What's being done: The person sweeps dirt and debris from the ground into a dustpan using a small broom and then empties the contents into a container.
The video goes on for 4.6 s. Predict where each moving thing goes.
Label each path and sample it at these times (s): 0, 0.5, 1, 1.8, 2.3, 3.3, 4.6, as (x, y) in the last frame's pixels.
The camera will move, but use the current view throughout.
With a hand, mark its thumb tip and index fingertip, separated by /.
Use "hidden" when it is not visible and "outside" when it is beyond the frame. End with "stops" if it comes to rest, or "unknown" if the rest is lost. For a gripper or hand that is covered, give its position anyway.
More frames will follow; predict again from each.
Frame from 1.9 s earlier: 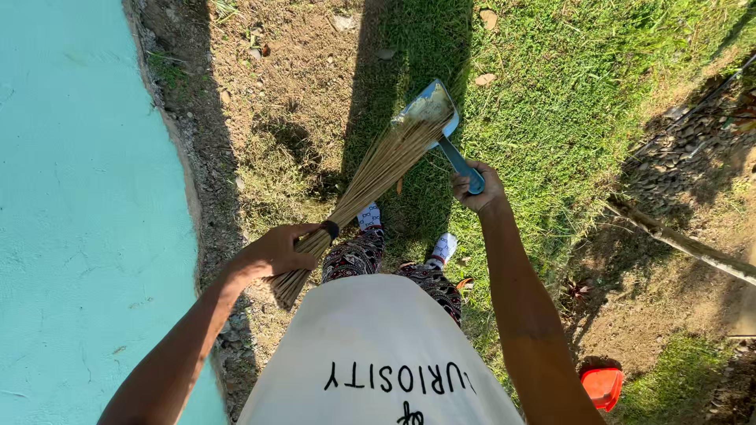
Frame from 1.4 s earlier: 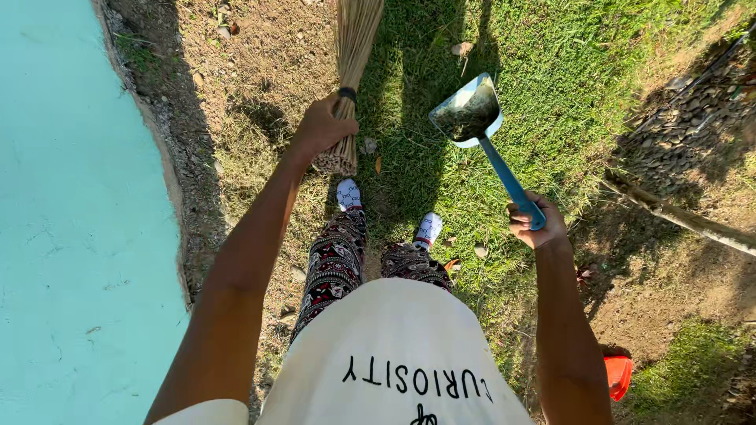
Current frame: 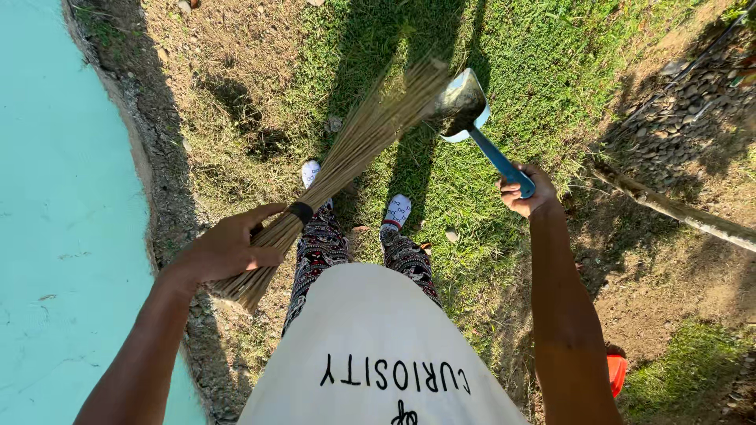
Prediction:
straw hand broom: (339, 171) (432, 187) (399, 132) (328, 216) (144, 249) (140, 182) (133, 175)
blue long-handled dustpan: (469, 124) (474, 144) (482, 149) (432, 141) (283, 117) (155, 88) outside
left hand: (284, 258)/(283, 205) (429, 256)/(415, 224) (366, 203)/(363, 158) (266, 327)/(274, 277) (193, 320)/(162, 301) (177, 237)/(163, 220) (166, 225)/(153, 208)
right hand: (516, 166)/(506, 166) (506, 170)/(495, 178) (534, 182)/(517, 184) (476, 226)/(473, 230) (354, 153)/(354, 155) (243, 117)/(237, 124) (287, 87)/(292, 85)

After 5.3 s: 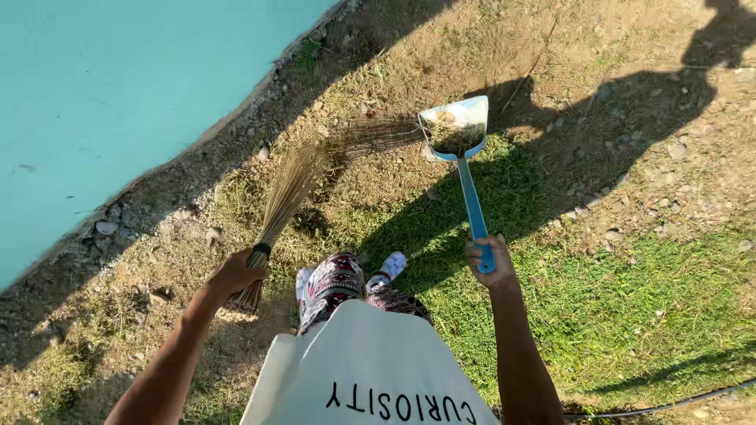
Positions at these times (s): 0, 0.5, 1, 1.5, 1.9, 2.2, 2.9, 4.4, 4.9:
straw hand broom: (279, 215) (439, 55) outside outside outside outside outside outside outside
blue long-handled dustpan: (459, 151) (546, 95) (562, 18) (547, 41) (576, 47) (589, 62) (596, 67) (550, 108) (514, 62)
left hand: (267, 280)/(264, 252) (387, 118)/(392, 90) outside outside outside outside outside outside outside
right hand: (480, 240)/(474, 237) (556, 188)/(554, 188) (579, 93)/(574, 101) (562, 108)/(557, 113) (581, 124)/(575, 128) (588, 135)/(576, 141) (596, 133)/(584, 140) (555, 179)/(543, 183) (519, 98)/(508, 105)

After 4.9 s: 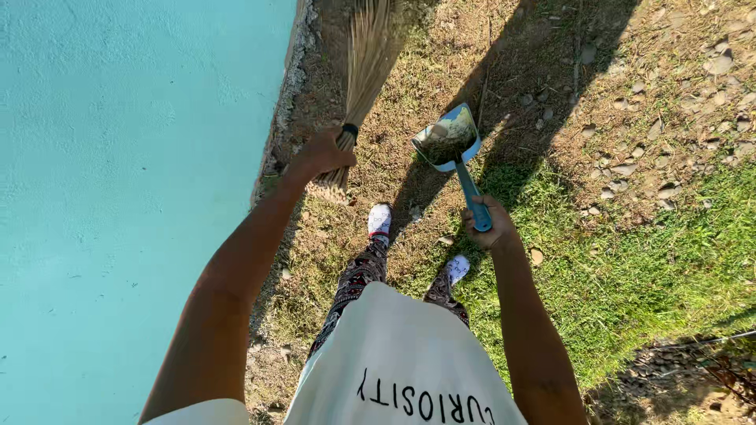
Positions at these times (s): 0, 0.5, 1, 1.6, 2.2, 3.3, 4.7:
straw hand broom: (358, 100) (346, 189) (343, 167) (371, 306) (516, 169) outside (665, 63)
blue long-handled dustpan: (456, 155) (448, 161) (430, 187) (447, 241) outside outside (715, 22)
left hand: (356, 163)/(340, 126) (283, 253)/(297, 216) (347, 227)/(339, 205) (330, 365)/(339, 333) (393, 300)/(396, 225) (421, 109)/(405, 101) (601, 189)/(598, 144)
right hand: (477, 197)/(471, 199) (456, 187)/(452, 191) (449, 206)/(444, 207) (477, 292)/(463, 278) outside outside (658, 118)/(650, 115)

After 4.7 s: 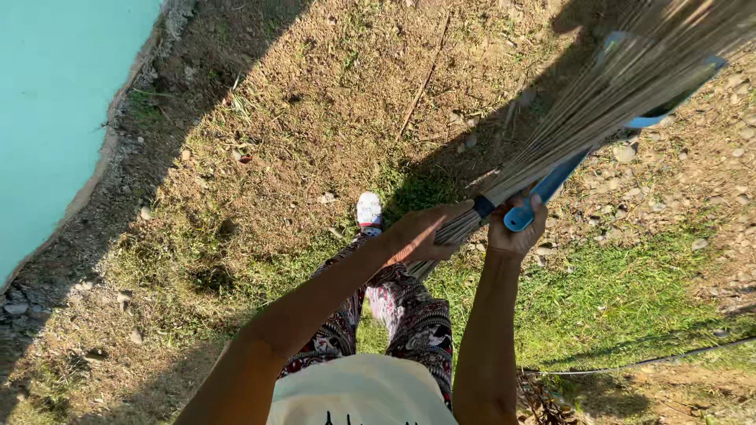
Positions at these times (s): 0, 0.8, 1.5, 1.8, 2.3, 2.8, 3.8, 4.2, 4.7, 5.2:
straw hand broom: (555, 148) (496, 125) (515, 135) (524, 145) (522, 171) (508, 187) (403, 282) (338, 227) (351, 314) (421, 231)
blue long-handled dustpan: (614, 124) (555, 132) (602, 136) (603, 160) (631, 180) (658, 132) (467, 187) (463, 216) (464, 218) (464, 229)
thin brown stick: (426, 77) (426, 77) (432, 71) (487, 69) hidden hidden hidden hidden hidden hidden
left hand: (455, 252)/(470, 205) (429, 128)/(424, 131) (397, 104)/(398, 111) (424, 128)/(431, 115) unknown
right hand: (536, 198)/(531, 192) (481, 154)/(486, 154) (497, 185)/(503, 182) (504, 202)/(507, 198) (529, 196)/(528, 199) (513, 223)/(513, 221) (488, 213)/(477, 214) (494, 236)/(480, 236) (501, 235)/(484, 237) (502, 243)/(484, 246)

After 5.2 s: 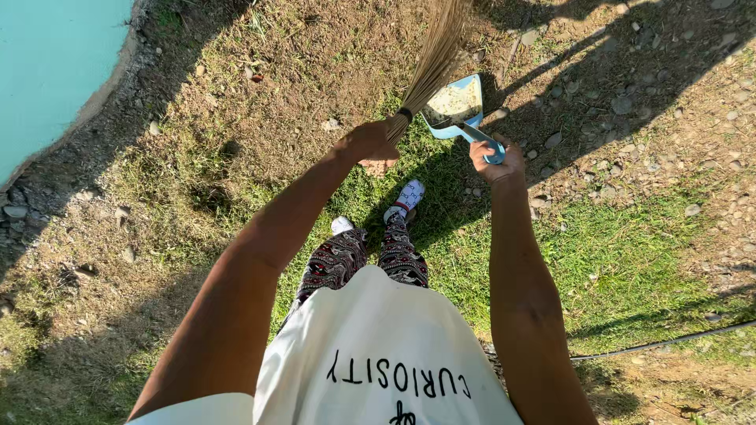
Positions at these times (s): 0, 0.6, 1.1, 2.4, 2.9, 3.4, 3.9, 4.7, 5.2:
straw hand broom: (419, 89) (286, 145) (196, 100) (162, 188) (228, 187) (204, 120) (229, 184) (172, 140) (230, 114)
blue long-handled dustpan: (461, 119) (429, 115) (326, 95) (313, 107) (331, 111) (353, 98) (358, 94) (330, 129) (317, 152)
left hand: (387, 158)/(390, 121) (230, 286)/(228, 242) (236, 166)/(210, 141) (155, 271)/(151, 227) (218, 263)/(211, 225) (237, 174)/(216, 147) (200, 274)/(201, 224) (92, 185)/(130, 158) (177, 155)/(200, 137)
right hand: (496, 134)/(479, 138) (461, 172)/(449, 177) (363, 125)/(362, 129) (347, 103)/(337, 114) (355, 102)/(351, 111) (383, 88)/(374, 101) (380, 97)/(373, 104) (334, 144)/(323, 147) (346, 172)/(333, 169)

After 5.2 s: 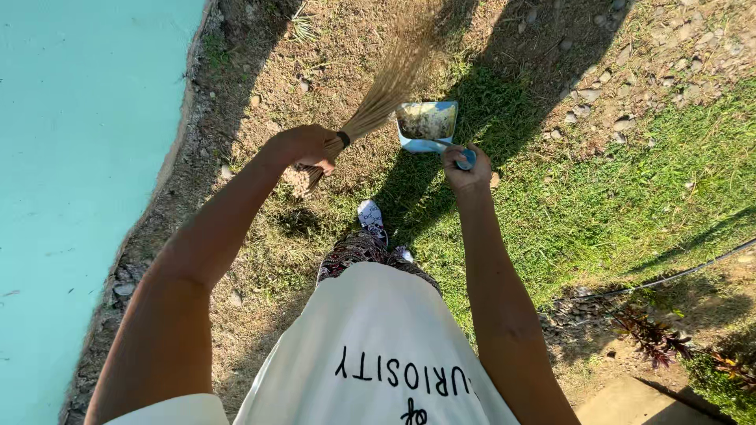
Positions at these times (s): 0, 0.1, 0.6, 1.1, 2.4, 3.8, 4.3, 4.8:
straw hand broom: (366, 118) (363, 152) (410, 38) (374, 149) (538, 121) outside outside outside
blue long-handled dustpan: (432, 135) (437, 137) (450, 147) (460, 154) outside outside outside outside
left hand: (330, 175)/(337, 152) (307, 206)/(322, 178) (359, 90)/(373, 59) (289, 195)/(317, 151) (544, 186)/(503, 164) outside/(718, 36) outside outside/(724, 20)
right hand: (469, 145)/(454, 146) (470, 143)/(447, 145) (478, 170)/(458, 164) (486, 185)/(471, 183) (712, 72)/(699, 71) outside outside outside

